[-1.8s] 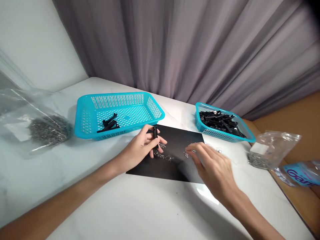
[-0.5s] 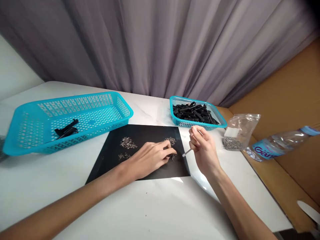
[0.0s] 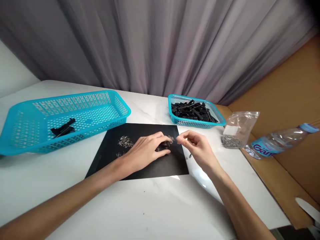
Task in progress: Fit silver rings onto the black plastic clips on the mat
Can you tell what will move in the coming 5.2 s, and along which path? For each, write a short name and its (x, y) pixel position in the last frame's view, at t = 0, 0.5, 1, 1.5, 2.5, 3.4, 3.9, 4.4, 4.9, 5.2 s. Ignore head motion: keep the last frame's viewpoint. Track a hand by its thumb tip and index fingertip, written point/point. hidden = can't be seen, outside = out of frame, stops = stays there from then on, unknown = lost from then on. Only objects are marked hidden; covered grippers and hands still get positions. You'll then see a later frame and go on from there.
black plastic clip: (166, 156) (161, 158) (156, 160) (154, 157) (158, 154) (153, 154) stops
white cotton swab: (190, 155) (182, 161) (173, 167) (170, 167) (163, 165) (161, 166) (161, 167) (163, 166) hidden hidden
left hand: (172, 150)/(172, 144) (177, 164)/(169, 164) (161, 148)/(163, 159) (173, 165)/(163, 162) (158, 150)/(159, 159) (158, 158)/(150, 157) (157, 172)/(152, 137) (158, 170)/(155, 138) (157, 171)/(155, 141) (154, 165)/(153, 139)
right hand: (178, 137)/(179, 142) (171, 144)/(169, 143) (167, 145)/(167, 145) (166, 145)/(166, 144) (167, 154)/(171, 159) (165, 152)/(166, 153) (164, 156)/(165, 156) (164, 158)/(162, 159) (156, 162)/(156, 165) (153, 167)/(154, 168)

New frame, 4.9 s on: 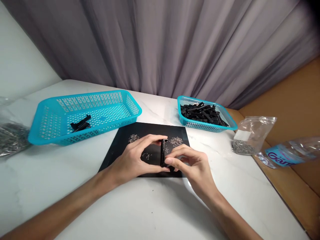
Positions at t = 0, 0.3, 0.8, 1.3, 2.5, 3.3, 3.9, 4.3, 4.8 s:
black plastic clip: (162, 153) (161, 151) (163, 155) (164, 159) (160, 152) (159, 152) (158, 153) (155, 147) (147, 132)
white cotton swab: hidden hidden hidden hidden (171, 164) (167, 162) (167, 162) (174, 150) hidden
left hand: (167, 169)/(166, 139) (163, 163)/(164, 137) (166, 170)/(167, 142) (164, 165)/(171, 145) (164, 171)/(163, 140) (164, 166)/(165, 141) (163, 165)/(163, 141) (162, 160)/(160, 137) (157, 144)/(151, 126)
right hand: (167, 160)/(167, 162) (164, 165)/(164, 166) (171, 169)/(166, 175) (167, 173)/(169, 175) (182, 163)/(179, 168) (176, 160)/(170, 165) (175, 162)/(168, 165) (181, 150)/(180, 159) (169, 149)/(164, 146)

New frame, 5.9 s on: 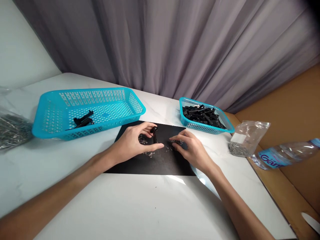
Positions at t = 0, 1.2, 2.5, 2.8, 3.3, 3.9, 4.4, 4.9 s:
black plastic clip: (154, 135) (161, 145) (160, 142) (163, 144) (165, 147) (166, 150) stops
left hand: (164, 147)/(157, 129) (167, 162)/(167, 136) (168, 157)/(164, 133) (170, 160)/(168, 135) (171, 164)/(169, 138) (171, 168)/(168, 140) stops
right hand: (175, 144)/(170, 141) (174, 140)/(174, 143) (174, 146)/(174, 148) (175, 146)/(175, 148) (176, 143)/(176, 138) (178, 141)/(171, 141) (175, 141)/(170, 141) (177, 142)/(174, 143)

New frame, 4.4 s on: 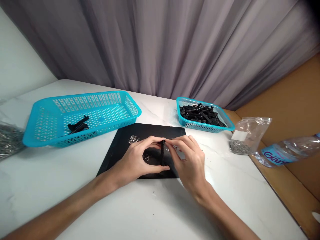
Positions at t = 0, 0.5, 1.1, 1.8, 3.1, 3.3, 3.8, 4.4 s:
left hand: (168, 169)/(166, 142) (169, 171)/(167, 142) (172, 176)/(168, 143) (171, 176)/(168, 144) (171, 174)/(168, 143) (171, 175)/(168, 143) (168, 174)/(167, 141) (169, 177)/(169, 146)
right hand: (172, 143)/(167, 144) (173, 144)/(170, 146) (177, 143)/(172, 147) (176, 146)/(170, 147) (175, 146)/(170, 146) (177, 149)/(169, 146) (173, 146)/(166, 143) (170, 144)/(171, 147)

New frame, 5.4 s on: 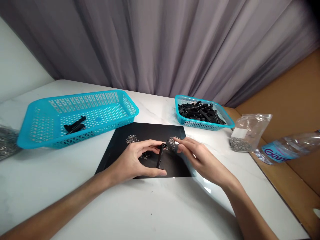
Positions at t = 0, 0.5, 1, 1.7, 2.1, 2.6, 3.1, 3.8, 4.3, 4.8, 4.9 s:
black plastic clip: (74, 124) (74, 124) (74, 124) (67, 126) (63, 127) (59, 103) (117, 131) (138, 150) (134, 152) (142, 153) (142, 153)
white cotton swab: (178, 144) (170, 149) (167, 150) (192, 115) (196, 105) (158, 161) (154, 154) (164, 149) stops
left hand: (165, 175)/(166, 146) (167, 177)/(168, 148) (166, 179)/(167, 149) (115, 118)/(112, 118) (76, 126)/(73, 122) (84, 104)/(84, 112) (125, 133)/(123, 136) (139, 150)/(149, 148) (147, 158)/(145, 149) (151, 166)/(145, 134) (150, 166)/(147, 140)
right hand: (180, 146)/(173, 149) (175, 150)/(167, 150) (173, 152)/(166, 154) (192, 119)/(191, 117) (198, 110)/(189, 106) (154, 159)/(142, 155) (154, 152)/(149, 155) (158, 151)/(159, 154) (156, 154)/(153, 155) (156, 154)/(155, 151) (156, 154)/(157, 151)

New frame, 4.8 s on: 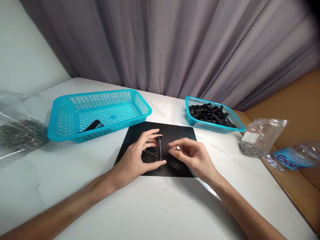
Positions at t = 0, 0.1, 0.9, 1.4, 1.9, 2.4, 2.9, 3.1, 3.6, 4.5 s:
black plastic clip: (159, 149) (160, 149) (162, 155) (165, 158) (161, 162) (161, 158) (164, 159) (164, 159) (161, 160) (161, 156)
white cotton swab: (178, 148) (178, 147) hidden hidden (176, 165) (178, 164) (179, 163) (177, 163) (175, 166) hidden
left hand: (166, 162)/(159, 132) (165, 163)/(162, 137) (162, 163)/(166, 142) (163, 165)/(170, 146) (163, 169)/(168, 148) (162, 165)/(167, 144) (166, 167)/(169, 145) (165, 167)/(169, 145) (163, 167)/(168, 146) (162, 164)/(167, 144)
right hand: (171, 151)/(170, 148) (171, 151)/(171, 148) (168, 164)/(164, 169) (166, 170)/(166, 173) (164, 172)/(165, 177) (168, 170)/(168, 174) (169, 171)/(166, 175) (167, 171)/(166, 174) (164, 173)/(164, 175) (165, 166)/(166, 169)

